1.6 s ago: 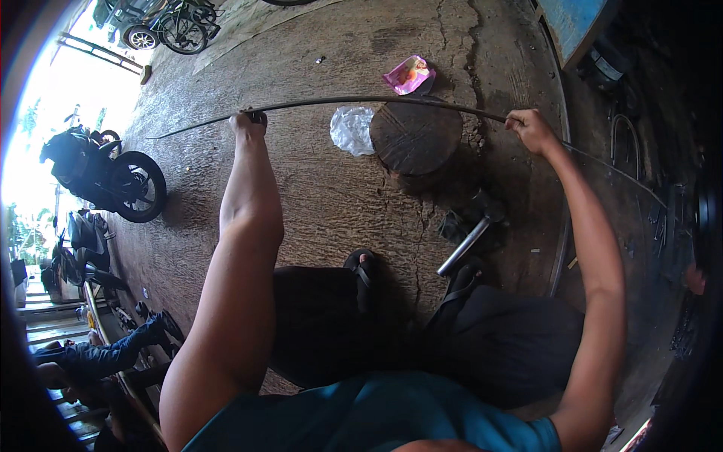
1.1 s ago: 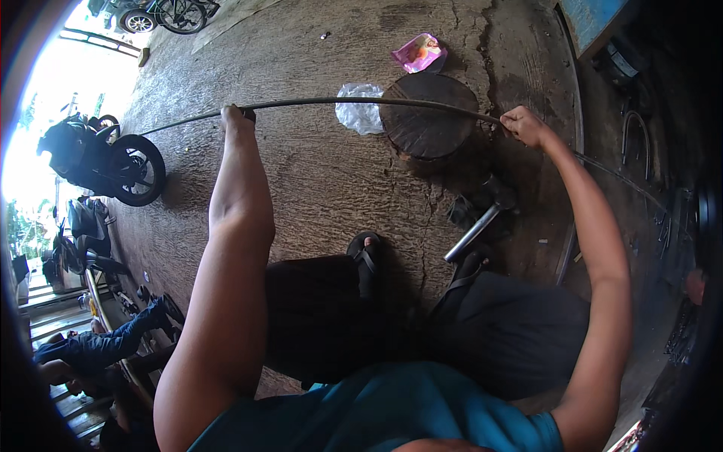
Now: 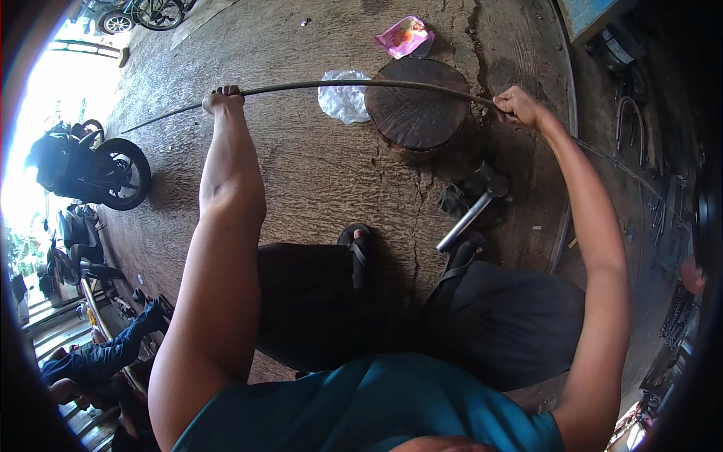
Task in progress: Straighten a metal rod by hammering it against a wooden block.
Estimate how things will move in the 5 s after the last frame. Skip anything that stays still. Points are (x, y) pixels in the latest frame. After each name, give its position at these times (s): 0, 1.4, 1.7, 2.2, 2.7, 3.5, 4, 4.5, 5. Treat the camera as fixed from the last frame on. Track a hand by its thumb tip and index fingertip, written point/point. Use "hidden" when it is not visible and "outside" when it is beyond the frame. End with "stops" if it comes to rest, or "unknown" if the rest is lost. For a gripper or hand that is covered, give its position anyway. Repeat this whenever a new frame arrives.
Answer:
long thin metal rod: (384, 84) (400, 91) (428, 91) (454, 97) (458, 101) (459, 85) (454, 75) (444, 77) (444, 74)
left hand: (212, 95)/(214, 96) (217, 87)/(227, 96) (218, 86)/(227, 87) (212, 84)/(225, 93) (212, 74)/(221, 83) (241, 59)/(245, 69) (272, 61)/(276, 60) (215, 65)/(211, 77) (295, 79)/(294, 78)
right hand: (489, 98)/(503, 120) (489, 107)/(495, 110) (509, 123)/(514, 107) (595, 141)/(606, 139) (598, 147)/(604, 148) (553, 124)/(559, 122) (564, 121)/(559, 104) (608, 158)/(613, 144) (602, 122)/(600, 115)

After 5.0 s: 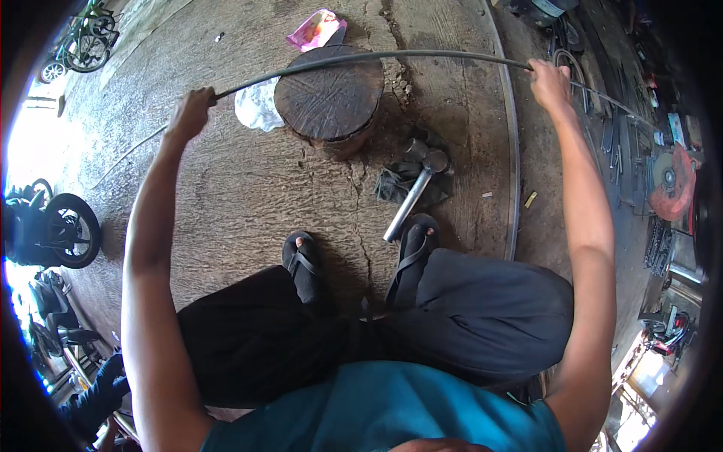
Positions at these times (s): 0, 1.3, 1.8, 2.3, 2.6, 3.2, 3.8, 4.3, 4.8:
long thin metal rod: (356, 58) (321, 72) (331, 73) (312, 78) (299, 79) (316, 78) stops
steel-handled hammer: (419, 186) (419, 186) (419, 186) (430, 183) (433, 170) (333, 82) outside outside outside
left hand: (209, 97)/(209, 96) (226, 96)/(226, 97) (233, 84)/(233, 94) (251, 94)/(257, 91) (254, 91)/(257, 94) (251, 90)/(248, 96) (244, 99)/(237, 103) (250, 99)/(242, 100) (250, 98)/(241, 98)
right hand: (536, 74)/(533, 68) (432, 70)/(455, 75) (450, 122)/(458, 121) (413, 196)/(434, 194) (434, 168)/(427, 182) (352, 91)/(350, 123) outside outside/(363, 23) outside/(366, 28)

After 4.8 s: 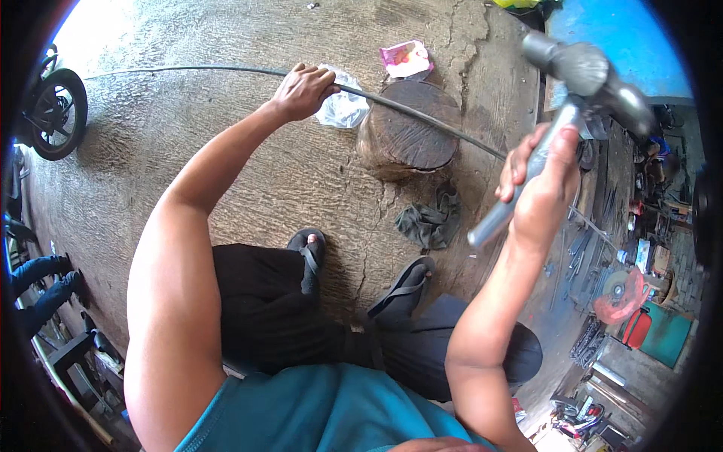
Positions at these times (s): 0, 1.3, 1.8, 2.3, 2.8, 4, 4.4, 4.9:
long thin metal rod: (404, 110) (409, 106) (402, 105) (414, 96) (445, 74) (389, 107) stops
steel-handled hammer: (563, 122) (451, 229) (440, 233) (480, 251) (464, 255) stops
dark green cloth: (429, 220) (429, 220) (429, 220) (429, 220) (429, 220) (432, 217) (541, 187) (479, 166)
round wooden block: (411, 129) (411, 129) (411, 129) (411, 129) (411, 129) (436, 141) (426, 208) (426, 208)
left hand: (337, 89)/(328, 83) (335, 82)/(328, 84) (323, 83)/(310, 87) (363, 82)/(348, 83) (407, 61)/(395, 58) (442, 148)/(444, 97) (485, 199)/(493, 155) (471, 148)/(460, 146)
right hand: (568, 141)/(530, 153) (449, 215)/(434, 227) (428, 221)/(422, 226) (472, 246)/(467, 248) (451, 223)/(450, 226) (452, 204)/(463, 206) (567, 202)/(572, 189) (528, 198)/(517, 168)

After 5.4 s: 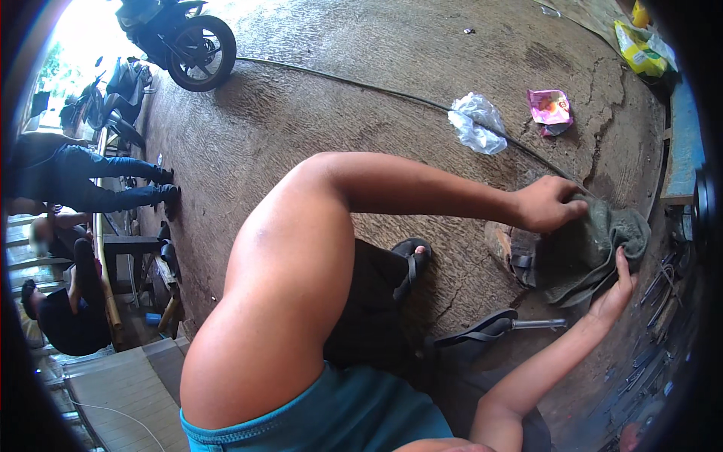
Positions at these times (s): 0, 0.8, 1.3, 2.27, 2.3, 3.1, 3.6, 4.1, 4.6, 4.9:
dark green cloth: (587, 249) (559, 230) (568, 253) (536, 235) (535, 235) (537, 244) (560, 230) (557, 237) (549, 238) (550, 238)
left hand: (582, 210)/(568, 209) (574, 195)/(548, 181) (550, 240)/(551, 222) (497, 178)/(503, 171) (497, 178)/(503, 173) (510, 179)/(510, 176) (544, 171)/(548, 161) (490, 221)/(496, 218) (476, 226)/(481, 224) (486, 235)/(490, 233)
right hand: (621, 250)/(626, 236) (621, 267)/(624, 254) (604, 277)/(608, 269) (586, 232)/(587, 234) (583, 235)/(585, 238) (585, 280)/(592, 273) (619, 256)/(624, 245) (585, 299)/(585, 298) (570, 291)/(569, 288) (569, 292)/(565, 281)

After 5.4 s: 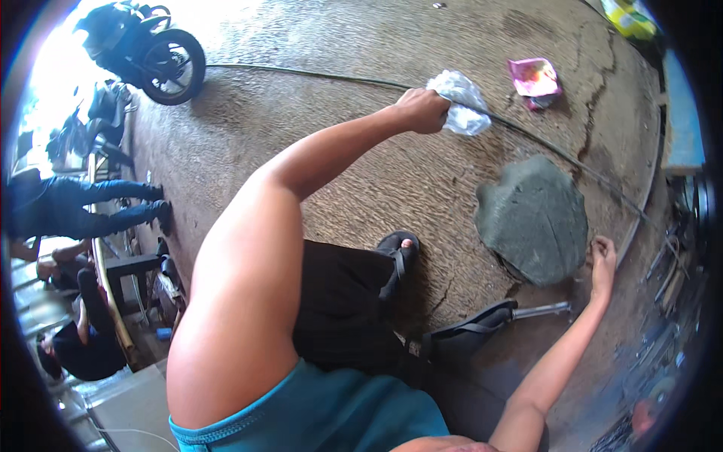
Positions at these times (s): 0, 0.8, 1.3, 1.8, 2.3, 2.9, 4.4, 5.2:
long thin metal rod: (491, 116) (473, 95) (508, 126) (523, 142) (544, 167) (564, 218) (526, 199) (501, 183)
steel-handled hammer: (550, 308) (550, 308) (550, 308) (550, 308) (550, 308) (550, 308) (614, 315) (586, 247)
left hand: (443, 115)/(438, 114) (382, 85)/(377, 65) (361, 71)/(360, 72) (426, 92)/(426, 91) (472, 119)/(462, 112) (493, 169)/(480, 158) (462, 156)/(444, 154) (475, 159)/(447, 159)
right hand: (591, 244)/(593, 234) (604, 183)/(604, 183) (650, 244)/(647, 253) (666, 298)/(666, 300) (664, 295)/(663, 301) (624, 258)/(617, 272) (586, 334)/(589, 336) (587, 271)/(591, 266)

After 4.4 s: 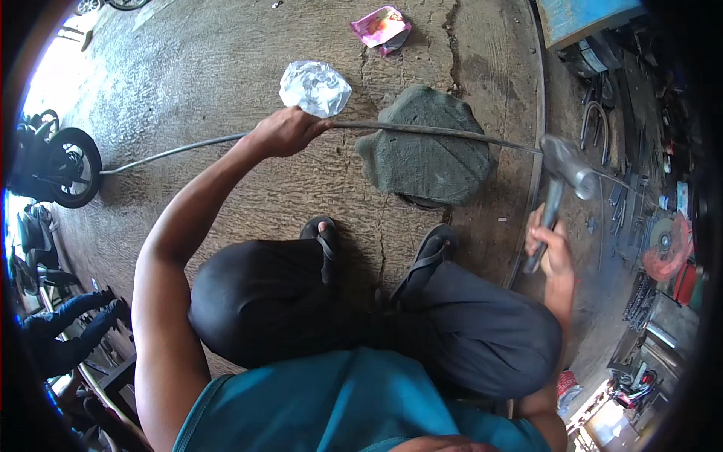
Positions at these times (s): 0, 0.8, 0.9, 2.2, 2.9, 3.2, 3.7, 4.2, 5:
long thin metal rod: (384, 127) (371, 124) (370, 122) (381, 118) (381, 146) (380, 146) (380, 142) (375, 148) (434, 93)
steel-handled hammer: (556, 190) (476, 140) (467, 147) (504, 201) (530, 185) (552, 142) (496, 157) (529, 199) (515, 224)
left hand: (326, 125)/(312, 131) (337, 120)/(316, 135) (336, 121)/(313, 134) (344, 124)/(329, 125) (389, 145)/(356, 159) (388, 143)/(357, 159) (390, 133)/(358, 160) (338, 159)/(314, 162) (319, 91)/(296, 98)
right hand: (535, 221)/(541, 221) (486, 159)/(493, 154) (469, 166)/(479, 162) (498, 223)/(506, 228) (528, 203)/(522, 214) (546, 169)/(540, 181) (492, 175)/(501, 185) (522, 202)/(514, 212) (556, 165)/(534, 161)

